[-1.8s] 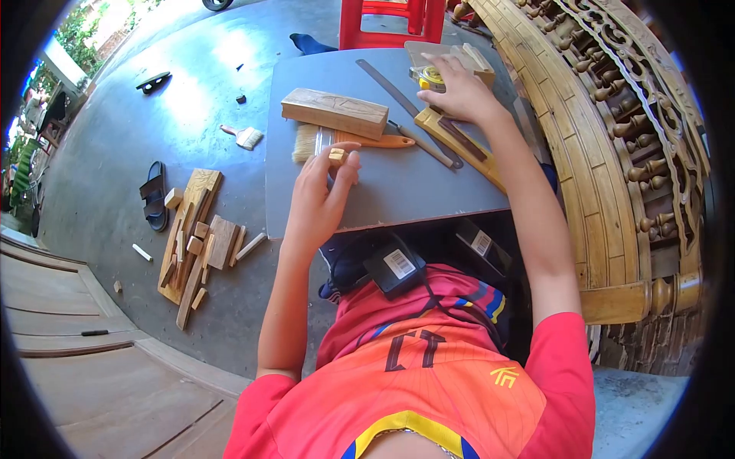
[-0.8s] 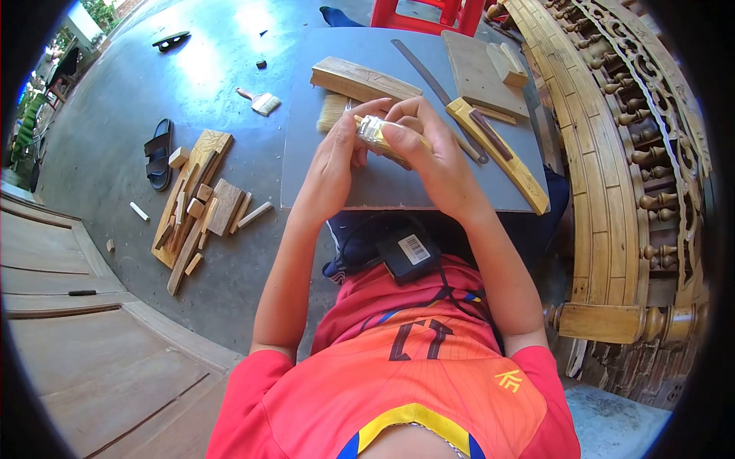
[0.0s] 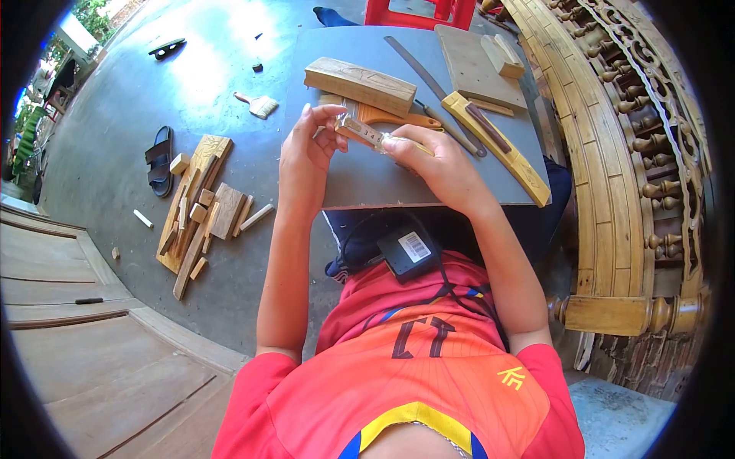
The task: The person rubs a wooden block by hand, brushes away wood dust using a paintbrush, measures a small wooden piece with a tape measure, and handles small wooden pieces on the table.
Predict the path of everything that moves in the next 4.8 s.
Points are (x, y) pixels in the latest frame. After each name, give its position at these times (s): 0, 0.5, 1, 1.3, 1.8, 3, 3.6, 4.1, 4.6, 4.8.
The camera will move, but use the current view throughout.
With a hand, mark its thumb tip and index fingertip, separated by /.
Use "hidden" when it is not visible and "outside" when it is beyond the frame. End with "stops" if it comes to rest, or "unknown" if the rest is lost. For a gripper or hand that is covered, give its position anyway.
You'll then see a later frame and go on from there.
yellow tape measure: (402, 149) (411, 151) (409, 159) stops
small wooden piece: (348, 129) (356, 114) (336, 121) (325, 117) (335, 116) (333, 105) stops
left hand: (305, 108)/(342, 108) (363, 124)/(365, 120) (325, 113)/(338, 115) (303, 112)/(321, 107) (310, 112)/(327, 91) (332, 116)/(333, 83) (331, 116)/(333, 85) (329, 116)/(332, 87) (326, 116)/(332, 89) (323, 117)/(333, 89)
right hand: (389, 144)/(390, 152) (406, 130)/(392, 146) (407, 138)/(389, 152) (404, 139)/(389, 155) (402, 139)/(393, 153) (409, 146)/(404, 150) stops

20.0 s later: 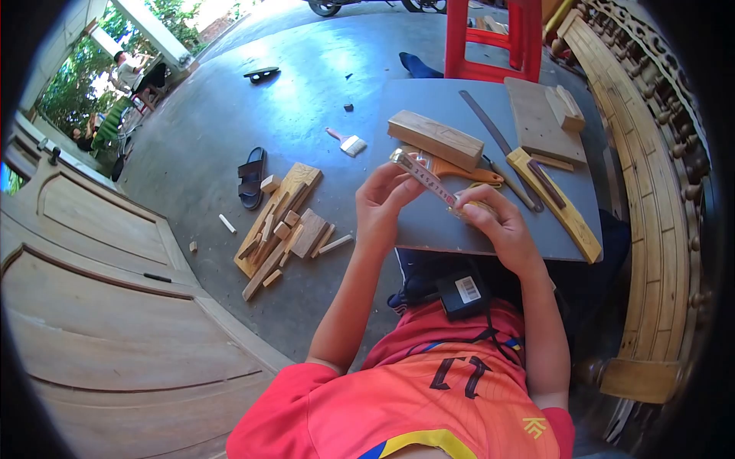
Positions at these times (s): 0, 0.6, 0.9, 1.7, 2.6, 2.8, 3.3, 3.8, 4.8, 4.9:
left hand: (411, 182)/(411, 158) (408, 182)/(410, 160) (411, 181)/(410, 159) (412, 182)/(411, 159) (412, 183)/(412, 160) (410, 182)/(410, 159) (412, 182)/(411, 164) (411, 182)/(411, 163) (405, 176)/(398, 155) (405, 176)/(397, 154)
right hand: (471, 209)/(461, 207) (469, 211)/(460, 208) (469, 210)/(461, 208) (469, 208)/(461, 209) (468, 212)/(461, 210) (468, 211)/(460, 209) (467, 213)/(461, 212) (469, 210)/(462, 209) (457, 226)/(459, 211) (455, 227)/(457, 211)

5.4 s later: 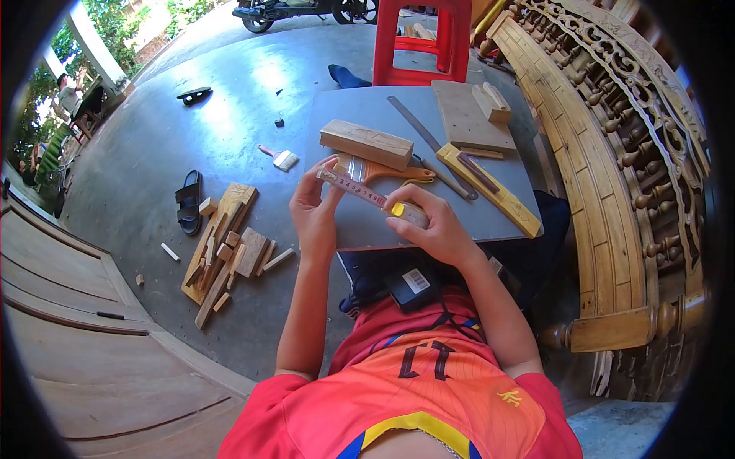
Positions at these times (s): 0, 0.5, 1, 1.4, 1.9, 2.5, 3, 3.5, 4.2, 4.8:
left hand: (341, 181)/(332, 160) (341, 180)/(329, 162) (337, 178)/(323, 167) (333, 178)/(320, 166) (337, 179)/(323, 167) (332, 178)/(320, 166) (330, 179)/(316, 165) stops

